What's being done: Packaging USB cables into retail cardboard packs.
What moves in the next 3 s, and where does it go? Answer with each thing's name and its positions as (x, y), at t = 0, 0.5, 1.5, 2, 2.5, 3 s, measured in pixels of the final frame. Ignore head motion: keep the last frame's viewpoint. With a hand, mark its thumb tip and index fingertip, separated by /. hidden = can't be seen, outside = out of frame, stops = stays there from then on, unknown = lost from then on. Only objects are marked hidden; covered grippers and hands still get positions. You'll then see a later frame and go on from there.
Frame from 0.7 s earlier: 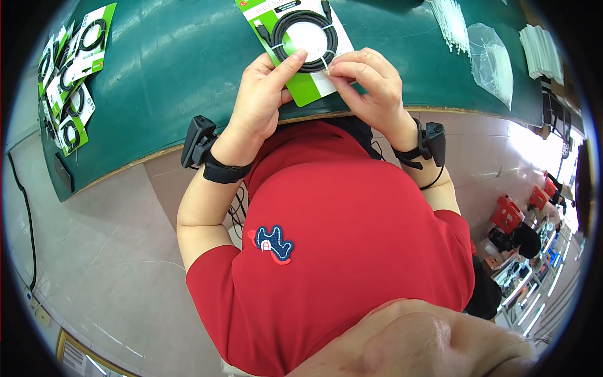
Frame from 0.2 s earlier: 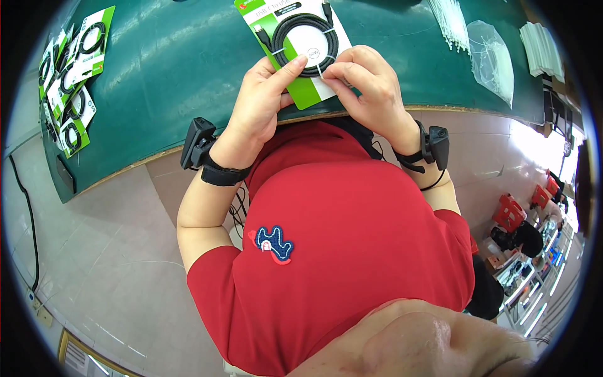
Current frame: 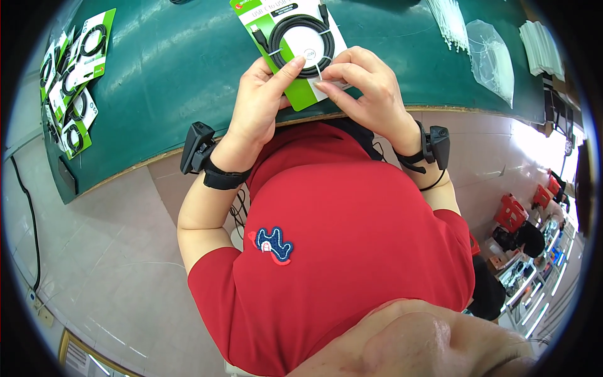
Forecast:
green and white card with coiled black USB cable: (295, 45) (285, 40) (259, 24) (295, 35) (256, 30) (258, 47)
white zip tie: (318, 73) (312, 72) (307, 56) (308, 57) (280, 61) (287, 90)
left hand: (298, 59)/(301, 57) (269, 69)/(283, 60) (241, 54)/(274, 46) (273, 54)/(302, 42) (257, 56)/(260, 44) (252, 67)/(259, 56)
right hand: (328, 83)/(328, 77) (354, 67)/(357, 49) (326, 61)/(329, 54) (337, 73)/(342, 68) (332, 55)/(330, 42) (290, 66)/(292, 48)

